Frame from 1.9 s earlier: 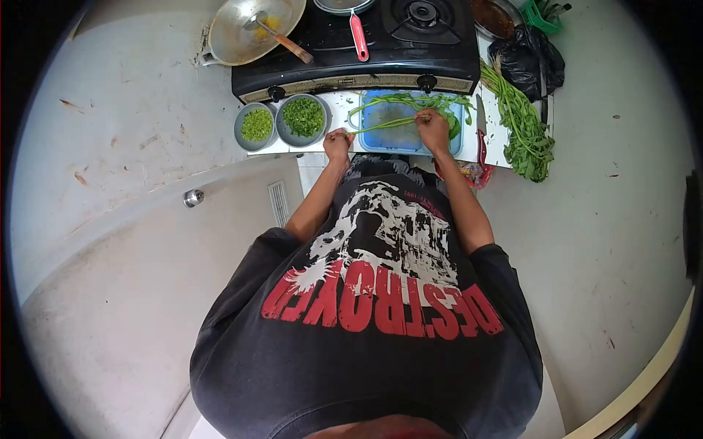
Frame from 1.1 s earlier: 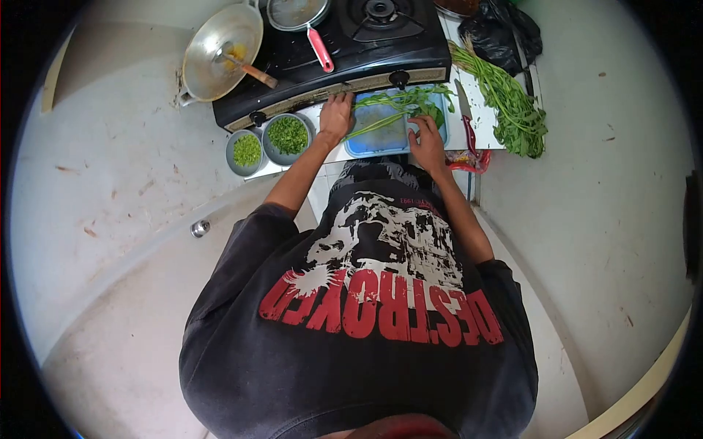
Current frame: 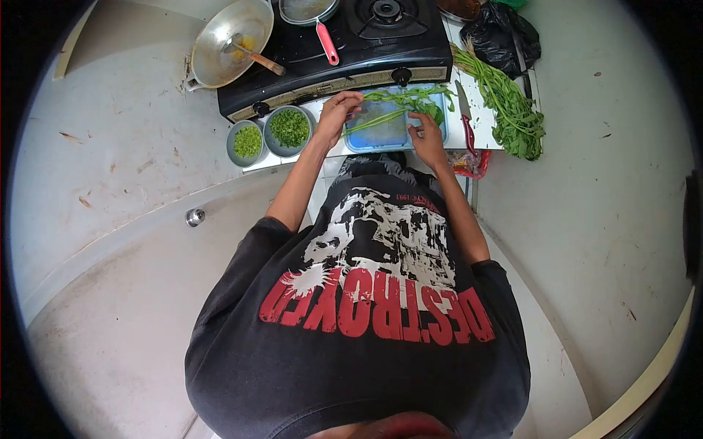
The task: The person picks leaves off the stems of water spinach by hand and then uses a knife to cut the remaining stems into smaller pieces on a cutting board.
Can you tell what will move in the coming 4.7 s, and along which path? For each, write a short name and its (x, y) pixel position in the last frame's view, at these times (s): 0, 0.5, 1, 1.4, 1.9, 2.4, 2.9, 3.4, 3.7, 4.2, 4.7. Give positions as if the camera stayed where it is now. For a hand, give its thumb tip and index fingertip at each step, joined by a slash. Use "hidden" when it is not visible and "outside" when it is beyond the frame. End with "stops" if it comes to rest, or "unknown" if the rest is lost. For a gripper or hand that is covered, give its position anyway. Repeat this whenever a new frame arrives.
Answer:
thin water spinach stem with small leaves: (368, 97) (369, 96) (404, 104) (401, 112) (380, 108) (360, 109) (367, 109) (393, 115) (394, 121) (393, 127) (366, 129)
left hand: (358, 101)/(362, 97) (361, 105)/(366, 96) (405, 130)/(408, 109) (396, 108)/(399, 106) (372, 104)/(374, 99) (353, 109)/(354, 91) (358, 104)/(370, 101) (388, 115)/(390, 100) (389, 117)/(392, 109) (383, 115)/(385, 113) (351, 112)/(354, 105)
right hand: (409, 126)/(411, 114) (406, 115)/(400, 109) (413, 124)/(412, 116) (418, 131)/(418, 127) (413, 137)/(412, 135) (439, 125)/(442, 123) (401, 112)/(401, 108) (396, 117)/(396, 110) (400, 122)/(401, 117) (403, 128)/(402, 126) (432, 125)/(431, 123)

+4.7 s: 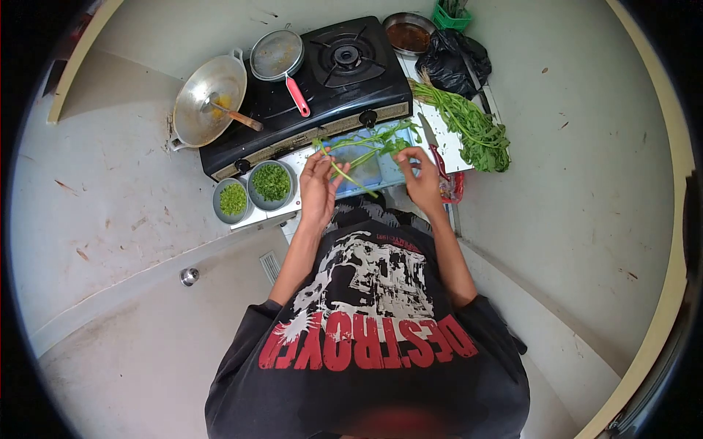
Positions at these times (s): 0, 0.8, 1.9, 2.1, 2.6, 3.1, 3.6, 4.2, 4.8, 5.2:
thin water spinach stem with small leaves: (343, 173) (351, 155) (390, 176) (380, 178) (344, 165) (350, 156) (394, 151) (385, 180) (350, 171) (352, 167)
left hand: (327, 158)/(329, 151) (347, 151)/(354, 148) (383, 151)/(388, 156) (363, 146)/(368, 151) (336, 149)/(339, 143) (345, 146)/(351, 144) (392, 154)/(397, 153) (378, 153)/(383, 155) (344, 154)/(349, 151) (352, 153)/(355, 150)
right hand: (402, 158)/(401, 157) (396, 152)/(398, 149) (397, 166)/(399, 162) (400, 170)/(402, 167) (419, 150)/(419, 147) (416, 169)/(419, 164) (401, 147)/(397, 143) (395, 168)/(397, 164) (411, 146)/(410, 144) (399, 171)/(405, 167)

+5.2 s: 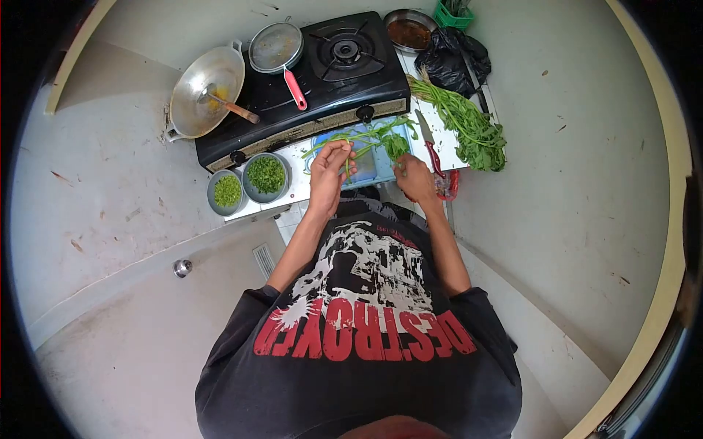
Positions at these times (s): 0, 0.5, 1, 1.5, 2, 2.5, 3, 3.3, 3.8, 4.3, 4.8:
thin water spinach stem with small leaves: (347, 161) (376, 153) (383, 162) (388, 163) (349, 177) (340, 172) (334, 165) (332, 155) (329, 162) (330, 160) (339, 160)
left hand: (347, 148)/(350, 145) (376, 164)/(378, 160) (382, 162)/(380, 161) (380, 162)/(381, 160) (340, 149)/(343, 147) (331, 147)/(333, 144) (309, 142)/(313, 140) (301, 153)/(302, 152) (307, 175)/(307, 176) (308, 174)/(305, 173) (315, 153)/(312, 143)
right hand: (394, 167)/(400, 163) (385, 153)/(377, 147) (389, 158)/(386, 152) (387, 159)/(386, 154) (382, 165)/(381, 162) (402, 160)/(405, 151) (354, 176)/(345, 171) (361, 165)/(358, 164) (359, 153)/(357, 151) (359, 155)/(357, 150) (365, 156)/(360, 146)

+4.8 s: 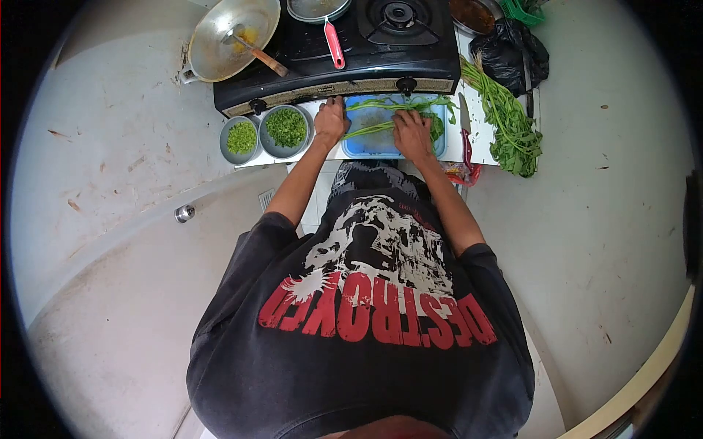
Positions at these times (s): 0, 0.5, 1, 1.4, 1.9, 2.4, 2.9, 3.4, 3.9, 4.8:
long thick leafy water spinach stalk: (394, 105) (393, 96) (395, 102) (395, 78) (396, 85) (387, 92) (342, 90) (333, 91) (342, 109) (371, 112)
left hand: (343, 115)/(342, 104) (347, 108)/(345, 103) (349, 121)/(348, 115) (357, 120)/(357, 114) (376, 130)/(376, 125) (382, 130)/(382, 119) (355, 118)/(360, 112) (344, 113)/(350, 105) (346, 113)/(352, 106) (368, 114)/(380, 99)
right hand: (396, 130)/(394, 118) (398, 137)/(393, 121) (397, 139)/(394, 121) (397, 137)/(395, 119) (414, 121)/(409, 115) (387, 141)/(391, 133) (417, 108)/(423, 99) (389, 126)/(388, 118) (392, 144)/(392, 141) (391, 157)/(391, 138)

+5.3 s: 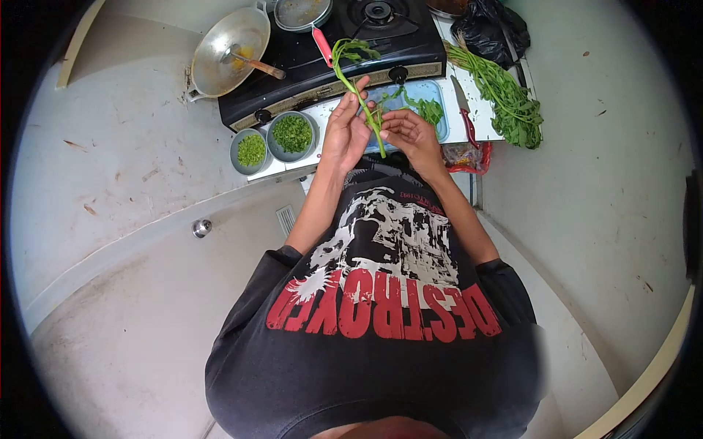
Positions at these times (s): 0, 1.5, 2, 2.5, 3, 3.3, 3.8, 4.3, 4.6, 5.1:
long thick leafy water spinach stalk: (358, 95) (326, 113) (352, 102) (356, 101) (352, 98) (350, 100) (354, 102) (339, 107) (338, 111) (337, 116)
left hand: (354, 95)/(365, 80) (323, 110)/(329, 98) (346, 99)/(355, 87) (354, 101)/(357, 89) (355, 99)/(356, 92) (353, 100)/(353, 96) (356, 101)/(357, 96) (331, 98)/(333, 92) (330, 102)/(334, 95) (327, 107)/(333, 101)
right hand: (381, 135)/(383, 118) (436, 128)/(436, 121) (413, 128)/(410, 125) (378, 135)/(379, 123) (381, 130)/(380, 120) (379, 131)/(378, 122) (377, 134)/(378, 127) (399, 123)/(397, 120) (434, 96)/(432, 95) (437, 127)/(437, 122)

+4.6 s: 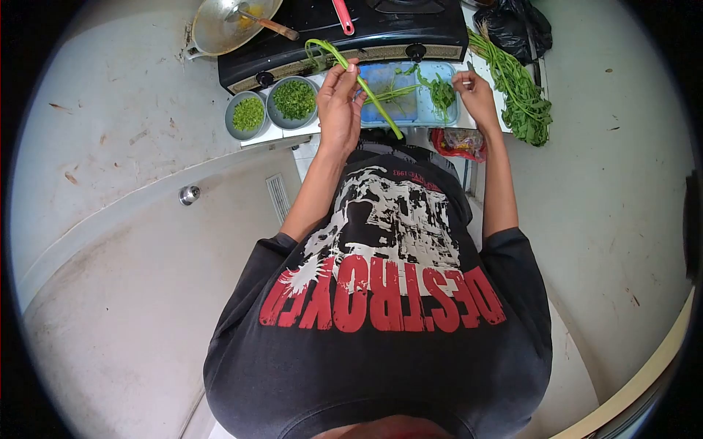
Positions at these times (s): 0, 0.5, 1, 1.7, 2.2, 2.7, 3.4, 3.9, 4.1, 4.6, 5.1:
long thick leafy water spinach stalk: (358, 80) (356, 85) (374, 75) (390, 74) (396, 81) (391, 82) (367, 80) (357, 76) (362, 76) (375, 56) (388, 67)
left hand: (351, 69)/(355, 62) (347, 74)/(352, 68) (371, 73)/(379, 59) (391, 79)/(383, 62) (394, 83)/(379, 67) (391, 85)/(386, 75) (371, 80)/(364, 69) (351, 70)/(364, 63) (357, 68)/(370, 63) (381, 81)/(379, 75) (387, 75)/(393, 75)
right hand: (454, 79)/(451, 78) (448, 110)/(448, 105) (430, 87)/(424, 85) (405, 89)/(403, 86) (413, 93)/(411, 92) (411, 99)/(412, 98) (455, 93)/(453, 91) (450, 107)/(449, 104) (438, 92)/(437, 91) (386, 76)/(388, 74) (400, 91)/(403, 82)

